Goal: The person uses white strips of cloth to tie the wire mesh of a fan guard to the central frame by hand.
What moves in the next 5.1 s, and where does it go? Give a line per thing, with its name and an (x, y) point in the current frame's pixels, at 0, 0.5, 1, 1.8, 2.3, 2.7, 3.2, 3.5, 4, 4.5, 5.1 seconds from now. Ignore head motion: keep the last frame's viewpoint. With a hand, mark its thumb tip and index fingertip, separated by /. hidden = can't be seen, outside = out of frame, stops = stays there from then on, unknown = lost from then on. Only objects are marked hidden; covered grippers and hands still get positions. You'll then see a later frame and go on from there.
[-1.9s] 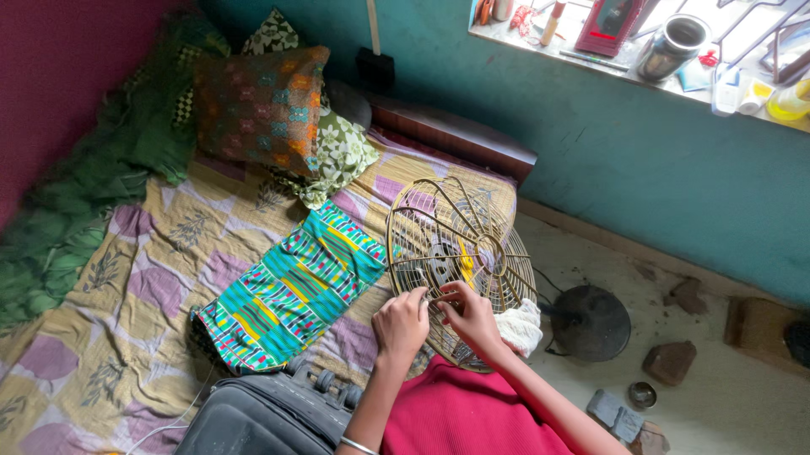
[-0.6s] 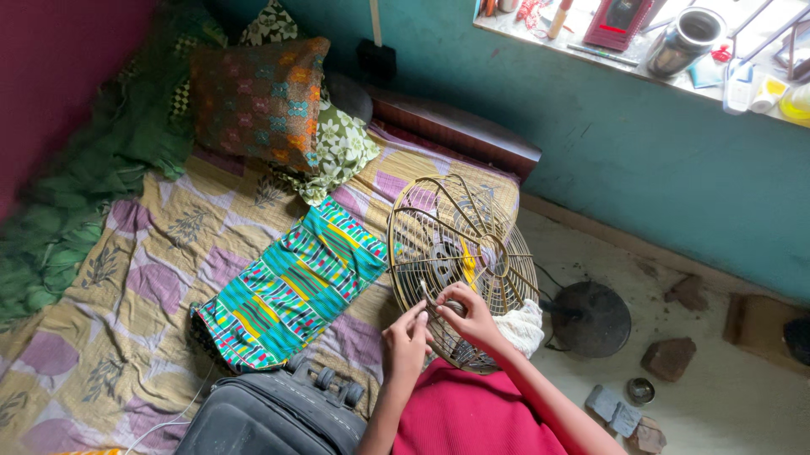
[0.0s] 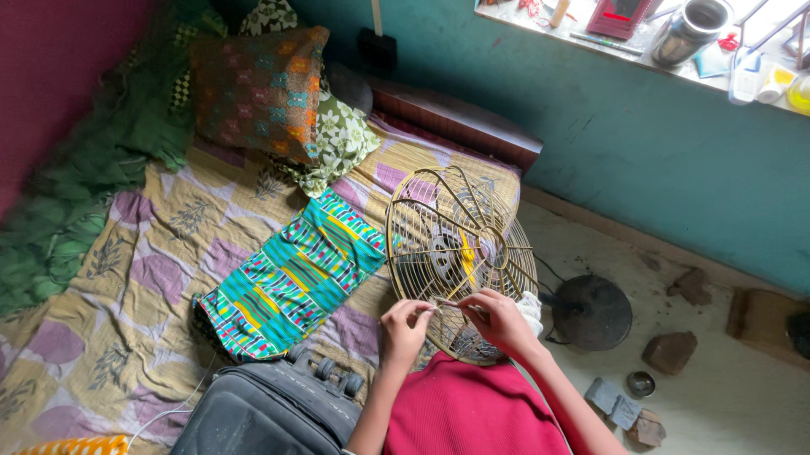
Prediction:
white cloth strip: (525, 312) (533, 313) (531, 316) (461, 296) (522, 315) (453, 261) (472, 308) (526, 311) (463, 279) (534, 313) (452, 292)
left hand: (430, 311)/(430, 307) (405, 289)/(406, 289) (388, 251)/(387, 253) (420, 304)/(420, 306) (381, 289)/(381, 290) (411, 274)/(409, 274) (428, 327)/(429, 326) (374, 301)/(373, 301) (414, 295)/(414, 296) (392, 288)/(390, 288) (404, 309)/(402, 310)
right hand: (463, 311)/(459, 305) (460, 288)/(463, 286) (446, 277)/(449, 273) (490, 296)/(490, 291) (450, 293)/(449, 292) (475, 260)/(476, 258) (492, 310)/(493, 305) (443, 288)/(444, 286) (482, 274)/(484, 269) (461, 272)/(463, 270) (477, 288)/(479, 285)

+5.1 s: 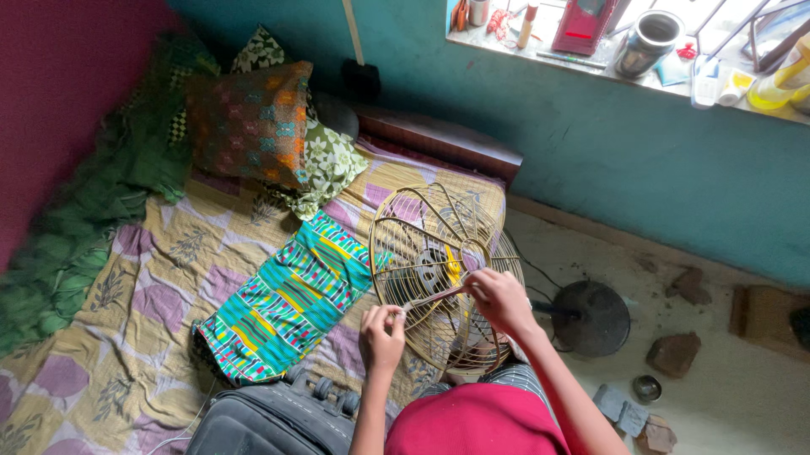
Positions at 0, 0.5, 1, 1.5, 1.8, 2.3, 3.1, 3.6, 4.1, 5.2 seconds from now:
white cloth strip: (443, 294) (519, 309) (562, 316) (585, 350) (540, 418) (410, 379) (418, 343) (414, 333) (417, 334) (431, 351)
left hand: (398, 314)/(396, 315) (477, 347)/(472, 318) (543, 354)/(540, 348) (534, 362)/(540, 375) (510, 424)/(514, 415) (387, 372)/(395, 370) (380, 304)/(381, 304) (399, 310)/(395, 302) (406, 311)/(395, 299) (411, 322)/(401, 307)
right hand: (466, 289)/(468, 286) (498, 347)/(494, 338) (572, 341)/(577, 337) (595, 405)/(593, 392) (564, 421)/(559, 411) (422, 379)/(439, 381) (421, 320)/(424, 317) (417, 317)/(412, 300) (415, 307)/(418, 295) (425, 316)/(427, 289)

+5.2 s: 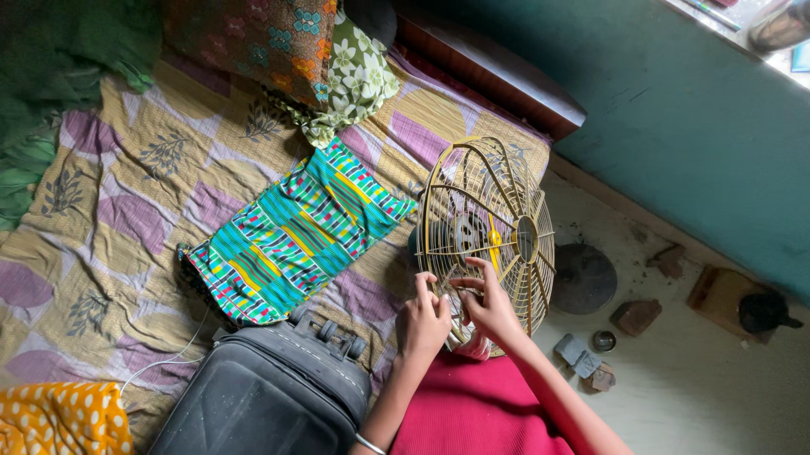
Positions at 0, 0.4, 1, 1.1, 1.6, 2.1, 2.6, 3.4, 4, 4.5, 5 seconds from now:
white cloth strip: (466, 334) (468, 335) (452, 332) (453, 339) (466, 337) (457, 336) (465, 341) (503, 336) (504, 317) (502, 307) (497, 318)
left hand: (445, 297)/(435, 277) (447, 297)/(443, 274) (446, 309)/(439, 296) (444, 313)/(437, 299) (449, 302)/(446, 297) (446, 304)/(440, 303) (427, 312)/(429, 312) (405, 317)/(406, 321) (389, 287)/(390, 291) (382, 245)/(384, 247) (364, 246)/(364, 249)
right hand: (463, 294)/(468, 263) (462, 294)/(467, 262) (464, 311)/(459, 259) (465, 308)/(462, 252) (462, 308)/(477, 252) (462, 328)/(471, 296) (470, 330)/(475, 318) (481, 289)/(483, 289) (474, 262)/(471, 260) (472, 237)/(464, 232) (456, 272)/(449, 266)

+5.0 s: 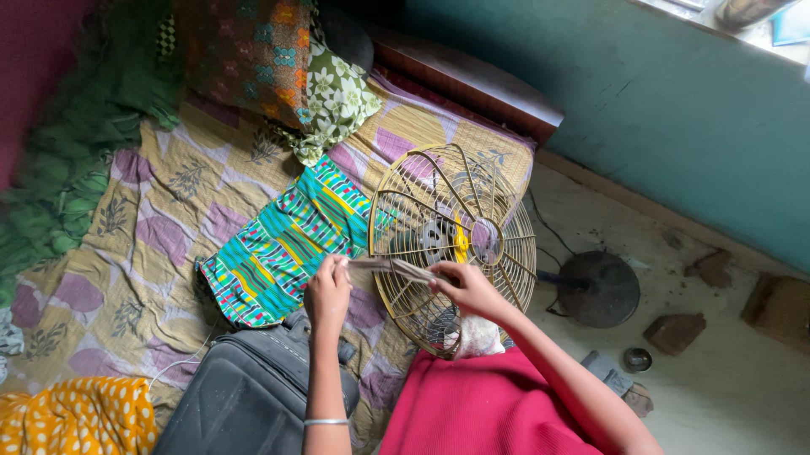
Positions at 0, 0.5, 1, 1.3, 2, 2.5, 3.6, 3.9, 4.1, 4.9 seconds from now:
white cloth strip: (475, 329) (481, 310) (478, 332) (472, 313) (493, 337) (462, 346) (470, 327) (470, 331) (472, 334) (435, 308)
left hand: (344, 260)/(347, 264) (362, 271)/(365, 272) (381, 307)/(382, 307) (349, 249)/(351, 249) (376, 300)/(372, 290) (427, 334)/(432, 323) (365, 248)/(359, 252) (388, 284)/(382, 286) (387, 284)/(380, 287) (385, 300)/(386, 294)
right hand: (430, 284)/(427, 278) (451, 247)/(444, 242) (482, 299)/(475, 294) (446, 247)/(441, 239) (503, 281)/(497, 273) (460, 326)/(453, 309) (446, 232)/(438, 221) (466, 285)/(462, 273) (466, 277)/(464, 266) (436, 329)/(447, 291)

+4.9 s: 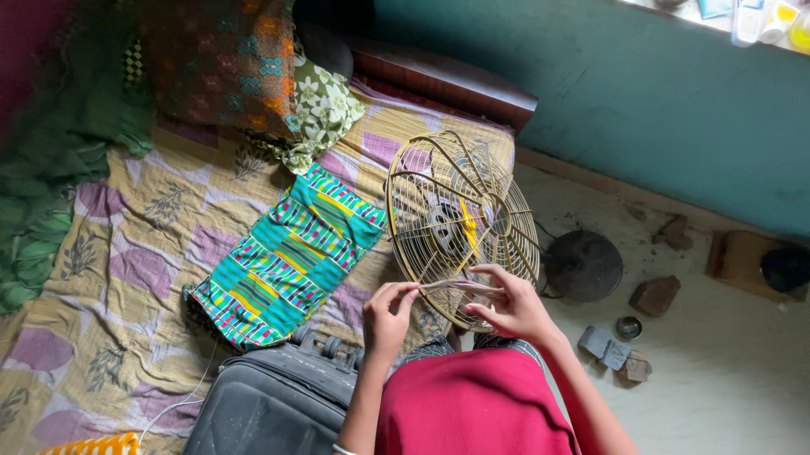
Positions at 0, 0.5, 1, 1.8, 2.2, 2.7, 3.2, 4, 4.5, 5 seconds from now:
white cloth strip: (466, 288) (520, 310) (520, 314) (514, 313) (517, 314) (515, 311) (516, 310) (508, 309) (508, 307) (521, 313)
left hand: (415, 290)/(415, 284) (423, 282)/(419, 275) (427, 272)/(424, 269) (433, 266)/(424, 265) (424, 276)/(422, 252) (421, 262)/(420, 254) (407, 272)/(410, 265) (413, 268)/(400, 258) (413, 267)/(390, 250) (420, 277)/(416, 278)
right hand: (471, 309)/(473, 271) (450, 293)/(452, 286) (449, 290)/(450, 286) (436, 288)/(437, 279) (440, 284)/(444, 278) (444, 269)/(443, 268) (442, 267)/(445, 262) (427, 275)/(416, 257) (425, 268)/(428, 265) (440, 286)/(443, 266)

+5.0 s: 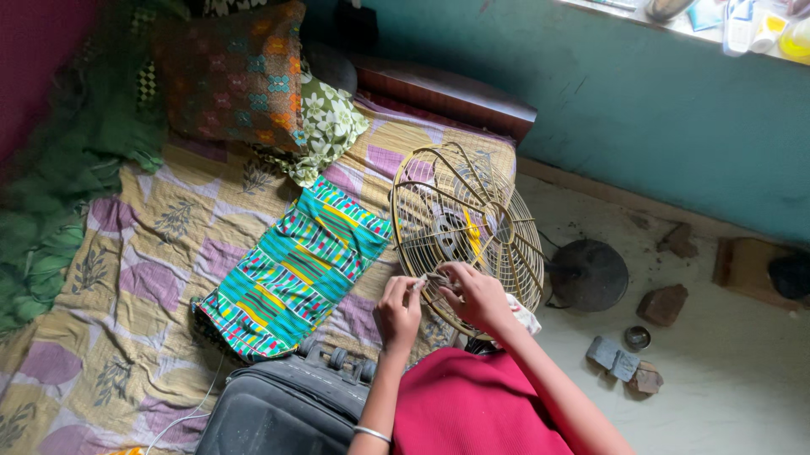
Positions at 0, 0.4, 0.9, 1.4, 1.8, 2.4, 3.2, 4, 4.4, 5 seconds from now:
white cloth strip: (520, 313) (521, 300) (518, 287) (521, 291) (453, 271) (526, 295) (529, 306) (528, 303) (521, 308) (511, 309)
left hand: (420, 281)/(416, 282) (401, 254)/(398, 262) (433, 290)/(431, 291) (397, 240)/(395, 242) (425, 278)/(423, 276) (425, 309)/(424, 308) (425, 302)/(421, 298) (435, 296)/(436, 287) (409, 269)/(402, 260) (409, 263)/(399, 255)
right hand: (441, 289)/(442, 270) (435, 250)/(438, 249) (476, 285)/(474, 282) (433, 236)/(436, 236) (472, 270)/(468, 268) (457, 289)/(452, 285) (469, 296)/(462, 289) (451, 307)/(461, 298) (444, 281)/(444, 274) (429, 284)/(434, 284)

